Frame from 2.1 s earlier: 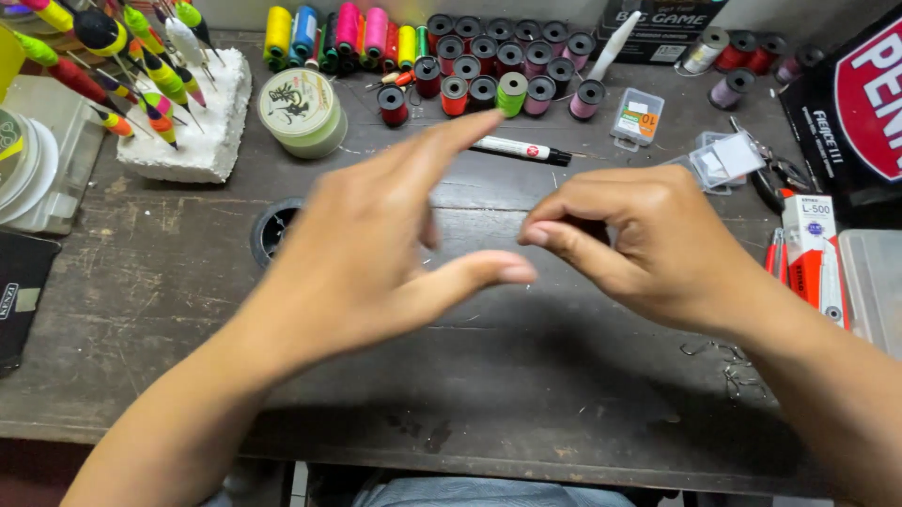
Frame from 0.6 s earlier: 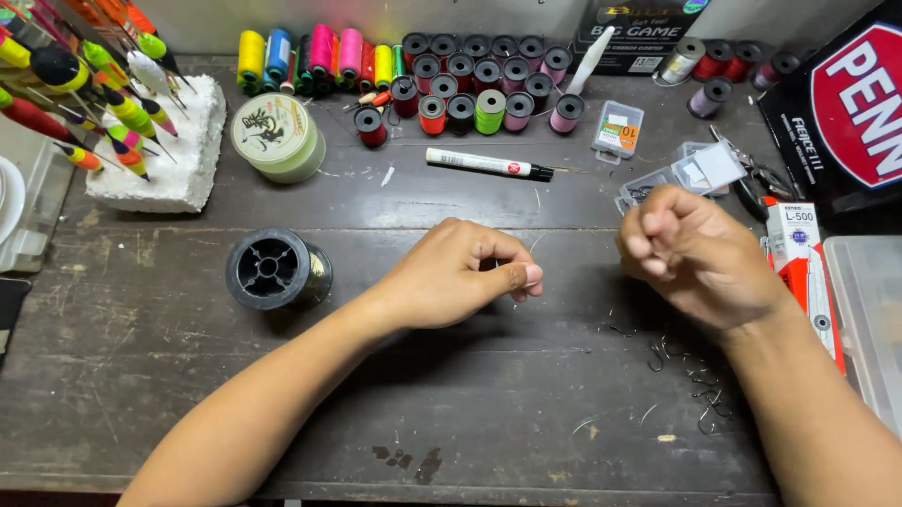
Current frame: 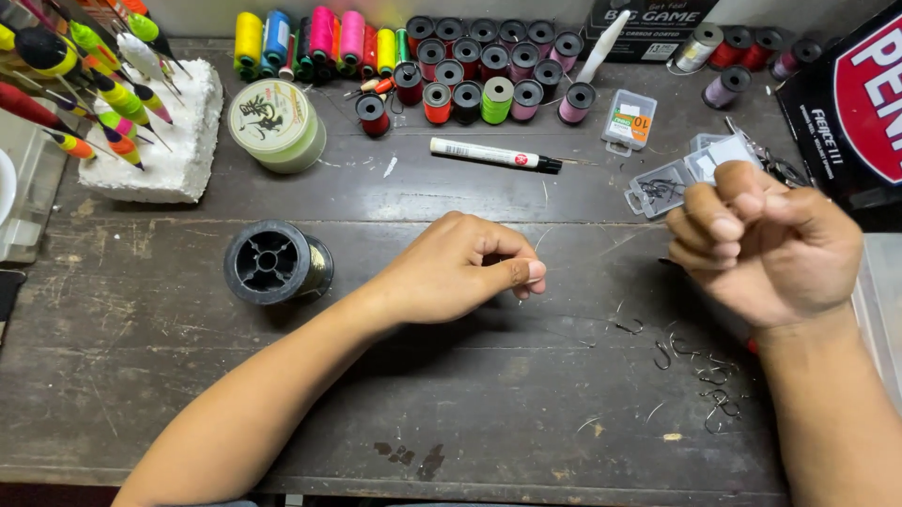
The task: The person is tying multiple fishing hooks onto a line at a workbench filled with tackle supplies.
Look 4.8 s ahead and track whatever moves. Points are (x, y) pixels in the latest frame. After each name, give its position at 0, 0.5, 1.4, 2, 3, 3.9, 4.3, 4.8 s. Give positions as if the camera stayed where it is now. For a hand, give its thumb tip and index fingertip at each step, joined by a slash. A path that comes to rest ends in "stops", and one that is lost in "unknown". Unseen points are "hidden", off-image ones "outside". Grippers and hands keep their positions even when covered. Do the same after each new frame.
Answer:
thin clear fishing line: (599, 253) (592, 230) (562, 273) (567, 262) (576, 278) (587, 257) (601, 239) (545, 247)
left hand: (541, 267)/(532, 297) (543, 265)/(536, 296) (559, 279)/(558, 288) (551, 301)/(549, 280) (574, 284)/(575, 255) (569, 268)/(556, 282) (561, 265)/(547, 280) (538, 255)/(533, 273)
right hand: (770, 210)/(757, 220) (690, 188)/(694, 195) (573, 271)/(571, 269) (592, 255)/(591, 262) (591, 260)/(585, 273) (614, 240)/(616, 248) (668, 196)/(667, 206) (709, 196)/(710, 178)

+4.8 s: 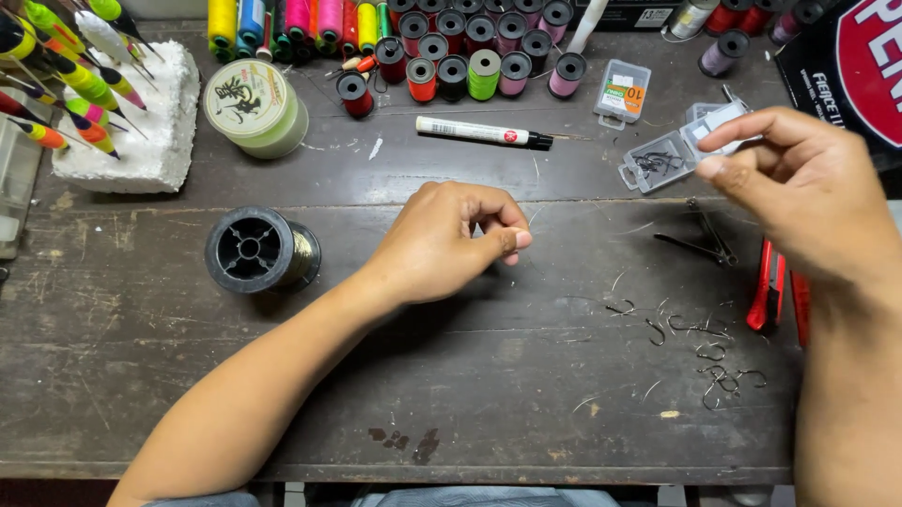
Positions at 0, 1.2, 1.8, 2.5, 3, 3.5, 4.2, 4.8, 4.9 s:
thin clear fishing line: (533, 225) (542, 238) (548, 234) (549, 245) (557, 237) (559, 232) (552, 258) (553, 239) (558, 230)
left hand: (526, 234)/(521, 252) (537, 239)/(538, 257) (530, 206)/(545, 216) (524, 237)/(505, 263) (523, 248)/(543, 240) (526, 245)/(546, 218) (553, 259)/(551, 254) (533, 245)/(528, 251) (528, 240)/(523, 247)
right hand: (703, 167)/(704, 148) (557, 240)/(545, 228) (565, 229)/(564, 238) (570, 241)/(568, 246) (572, 235)/(574, 237) (584, 225)/(583, 226) (553, 260)/(560, 260) (571, 239)/(571, 233) (594, 217)/(599, 217)

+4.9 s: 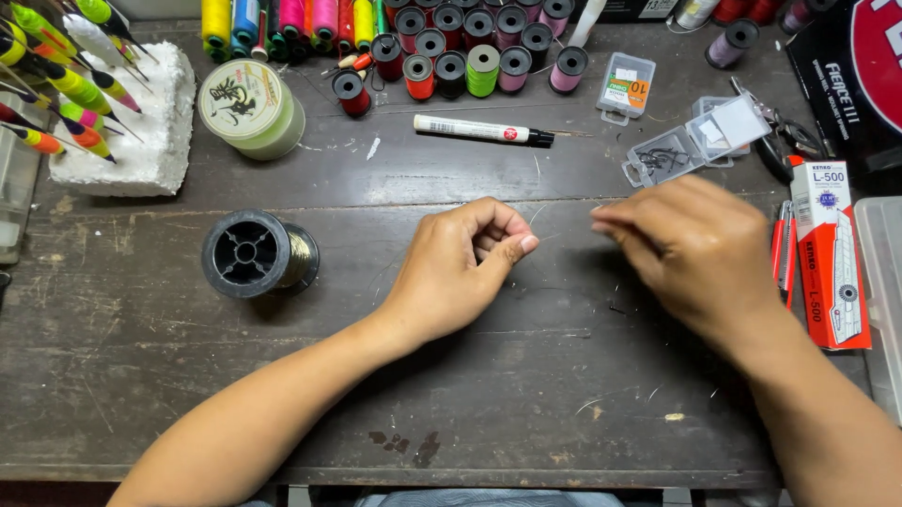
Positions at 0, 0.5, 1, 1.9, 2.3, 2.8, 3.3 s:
thin clear fishing line: (558, 230) (579, 216) (544, 245) (548, 257) (541, 255) (539, 240) (536, 236)
left hand: (528, 240)/(522, 247) (527, 244)/(520, 252) (533, 247)/(525, 252) (537, 259)/(529, 262) (537, 252)/(520, 271) (529, 250)/(519, 254) (526, 248)/(514, 250)
right hand: (596, 216)/(600, 216) (700, 153)/(708, 161) (600, 252)/(614, 239) (557, 257)/(565, 236) (548, 264)/(546, 253) (666, 190)/(669, 192) (568, 258)/(562, 226)

